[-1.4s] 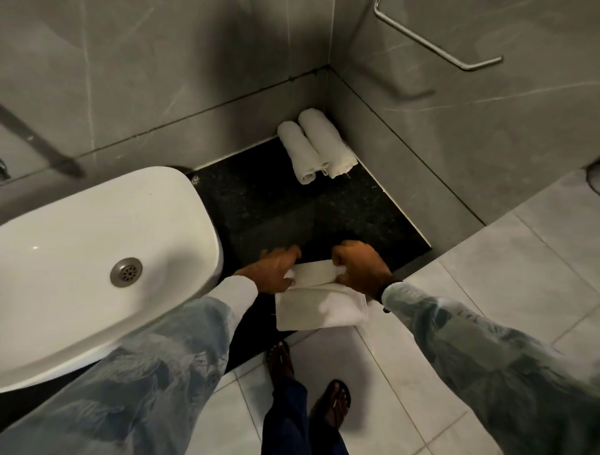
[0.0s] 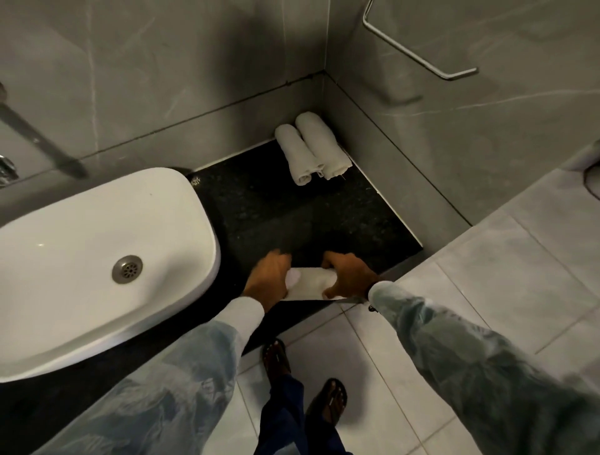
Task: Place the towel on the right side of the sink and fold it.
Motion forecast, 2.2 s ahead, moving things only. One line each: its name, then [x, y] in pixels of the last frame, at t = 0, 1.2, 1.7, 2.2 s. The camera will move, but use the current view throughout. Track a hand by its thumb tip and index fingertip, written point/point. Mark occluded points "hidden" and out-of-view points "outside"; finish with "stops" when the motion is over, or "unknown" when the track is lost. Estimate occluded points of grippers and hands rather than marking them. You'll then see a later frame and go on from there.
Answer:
white hand towel: [309, 283] [266, 161] [267, 153] [272, 155]
left hand: [291, 279]/[285, 267] [261, 159]/[271, 147] [272, 147]/[258, 140] [275, 150]/[256, 142]
right hand: [324, 298]/[325, 269] [259, 169]/[280, 147] [263, 165]/[283, 149] [311, 156]/[322, 128]

